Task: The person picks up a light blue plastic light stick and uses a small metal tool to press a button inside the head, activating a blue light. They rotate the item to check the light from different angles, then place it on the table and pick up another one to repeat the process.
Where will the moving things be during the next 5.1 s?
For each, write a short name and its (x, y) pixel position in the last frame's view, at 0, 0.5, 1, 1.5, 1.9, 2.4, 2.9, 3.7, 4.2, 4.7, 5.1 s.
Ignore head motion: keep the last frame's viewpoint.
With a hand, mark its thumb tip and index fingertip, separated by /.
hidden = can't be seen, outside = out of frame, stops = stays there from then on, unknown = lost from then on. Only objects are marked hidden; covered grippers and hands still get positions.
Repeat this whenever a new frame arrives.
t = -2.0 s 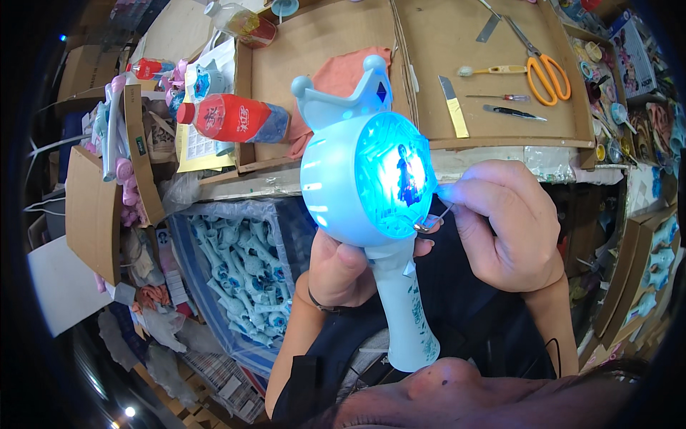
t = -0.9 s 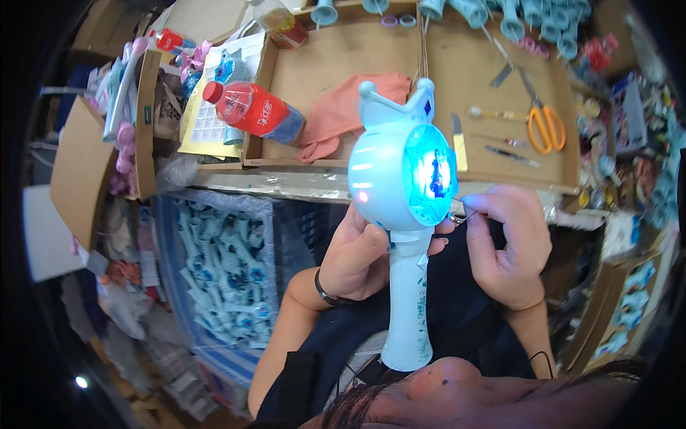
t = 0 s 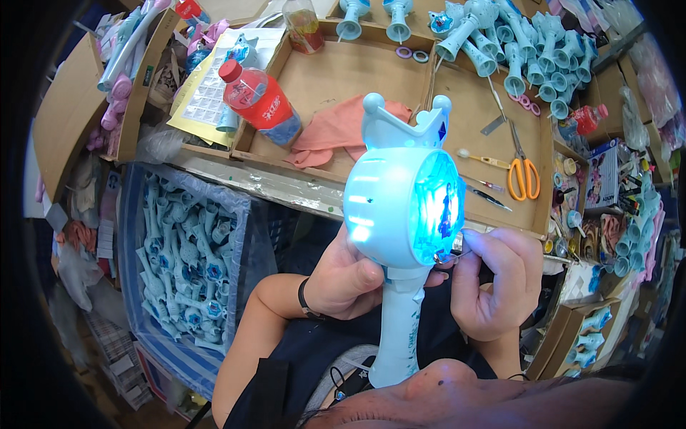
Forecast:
glowing light blue crowned light stick: (404, 236) (403, 235) (402, 232) (401, 229) stops
large metal safety pin: (456, 250) (456, 253) (455, 250) (447, 252) (447, 250) (448, 249) (447, 248) (461, 236) (460, 227) (459, 238) (464, 235)
right hand: (469, 248)/(472, 229) (472, 249)/(469, 237) (470, 250)/(469, 235) (468, 254)/(468, 238) (467, 255)/(468, 240) (465, 252)/(466, 236) (465, 252)/(466, 236) (462, 230)/(467, 219) (456, 223)/(462, 211) (455, 227)/(460, 212) (450, 222)/(459, 214)

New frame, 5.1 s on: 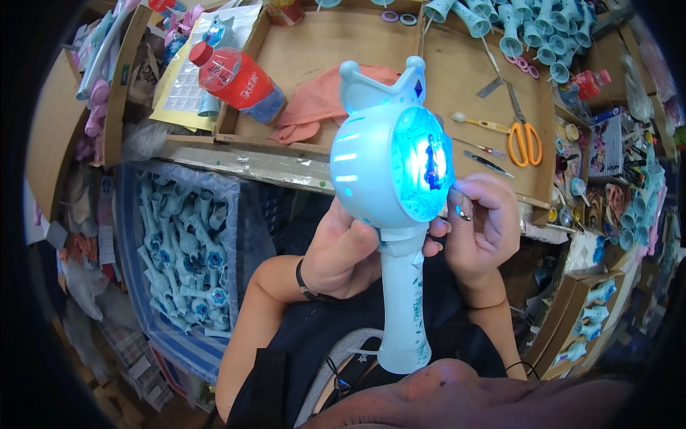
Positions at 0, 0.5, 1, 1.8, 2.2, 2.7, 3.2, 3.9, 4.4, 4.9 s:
large metal safety pin: (464, 208) (452, 188) (454, 195) (456, 200) (458, 208) (461, 201) (463, 197) (463, 188) (457, 204) (450, 202)
left hand: (357, 220)/(415, 182) (351, 205)/(410, 170) (351, 206)/(409, 177) (365, 216)/(413, 171) (364, 221)/(416, 174) (365, 221)/(412, 172) (366, 220)/(416, 173) (367, 225)/(414, 171) (365, 220)/(408, 169) (364, 215)/(405, 172)
right hand: (449, 193)/(458, 185) (452, 188)/(457, 174) (456, 195)/(457, 181) (458, 202)/(460, 188) (458, 211)/(461, 196) (458, 211)/(460, 196) (460, 207)/(461, 193) (460, 209)/(462, 196) (455, 208)/(463, 202) (450, 204)/(461, 204)

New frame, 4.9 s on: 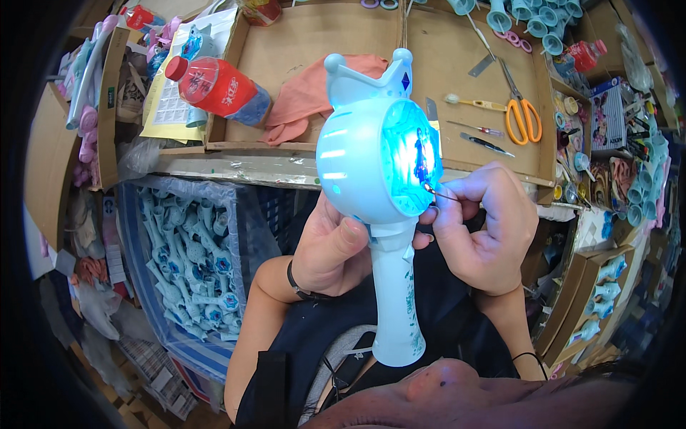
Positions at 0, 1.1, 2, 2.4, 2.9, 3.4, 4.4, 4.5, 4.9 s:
glowing light blue crowned light stick: (384, 196) (369, 187) (373, 194) (376, 194) stops
large metal safety pin: (443, 194) (428, 171) (430, 174) (429, 182) (435, 185) (428, 189) (419, 185) (419, 188) (426, 190)
left hand: (345, 219)/(394, 164) (311, 219)/(384, 158) (316, 236)/(389, 162) (324, 241)/(391, 163) (322, 239)/(391, 165) (331, 244)/(387, 163) (334, 220)/(385, 158) (336, 224)/(386, 160) (339, 238)/(392, 164)
right hand: (443, 195)/(454, 196) (445, 182)/(446, 164) (454, 193)/(451, 180) (451, 196)/(450, 184) (455, 197)/(456, 185) (455, 193)/(453, 181) (445, 179)/(452, 167) (448, 181)/(455, 169) (452, 181)/(461, 172)

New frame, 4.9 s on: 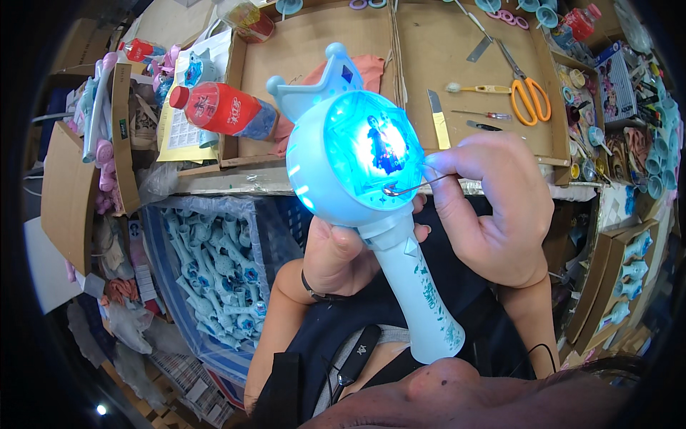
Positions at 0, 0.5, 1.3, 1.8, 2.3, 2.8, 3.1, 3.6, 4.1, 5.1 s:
large metal safety pin: (418, 184) (413, 186) (422, 169) (429, 162) (428, 135) (433, 139) (429, 167) (436, 148) (434, 155) (437, 141)
left hand: (331, 240)/(388, 162) (337, 236)/(389, 161) (322, 236)/(387, 167) (328, 240)/(393, 167) (325, 237)/(398, 169) (329, 240)/(396, 165) (338, 237)/(392, 164) (336, 240)/(397, 169) (341, 228)/(399, 169) (347, 244)/(400, 166)
right hand: (446, 172)/(449, 163) (445, 178)/(446, 169) (438, 179)/(439, 167) (434, 179)/(443, 161) (445, 171)/(441, 141) (441, 170)/(445, 143) (434, 186)/(444, 162) (440, 179)/(445, 152) (437, 183)/(446, 156) (448, 179)/(441, 151)

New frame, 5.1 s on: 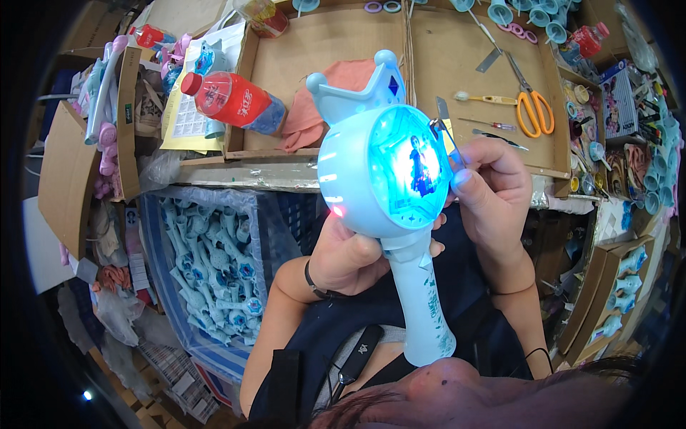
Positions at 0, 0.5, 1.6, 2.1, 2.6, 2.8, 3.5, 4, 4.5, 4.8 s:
glowing light blue crowned light stick: (396, 203) (392, 198) (381, 212) (375, 217) (377, 214) (377, 212) (378, 207) (385, 208) (390, 214) (392, 215)
large metal safety pin: (450, 145) (446, 181) (530, 188) (523, 219) (519, 223) (512, 224) (508, 218) (519, 207) (526, 223) (530, 236)
left hand: (363, 238)/(411, 167) (336, 212)/(413, 168) (329, 168)/(406, 154) (336, 175)/(412, 173) (343, 185)/(409, 179) (348, 180)/(415, 180) (353, 184)/(415, 179) (347, 173)/(414, 165) (359, 174)/(428, 177) (354, 175)/(424, 178)
right hand: (459, 181)/(454, 154) (442, 195)/(451, 179) (549, 215)/(548, 169) (547, 245)/(549, 194) (539, 256)/(551, 205) (534, 259)/(550, 210) (527, 257)/(549, 209) (535, 253)/(553, 205) (542, 259)/(558, 211) (548, 265)/(561, 216)

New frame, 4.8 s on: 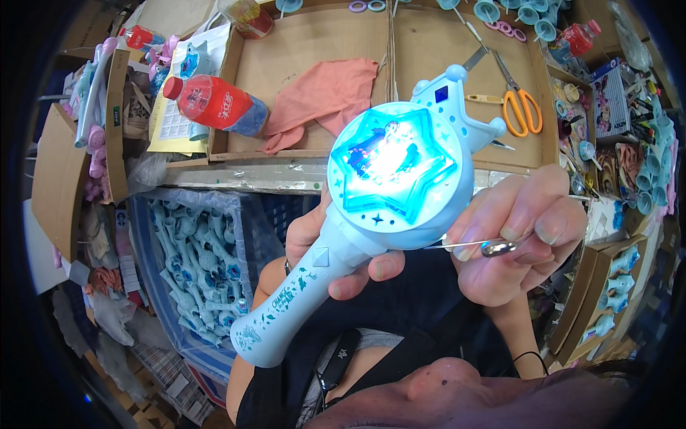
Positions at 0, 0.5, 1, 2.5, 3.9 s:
glowing light blue crowned light stick: (364, 219) (364, 213) (375, 210) (358, 182) (360, 184)
large metal safety pin: (501, 246) (500, 224) (520, 188) (438, 191) (436, 210)
left hand: (326, 178)/(398, 180) (333, 178)/(396, 168) (330, 170)/(406, 161) (341, 215)/(292, 110) (338, 233)/(289, 127)
right hand: (520, 277)/(537, 223) (520, 260)/(534, 205) (529, 206)/(535, 183) (439, 164)/(441, 156) (431, 182)/(434, 168)

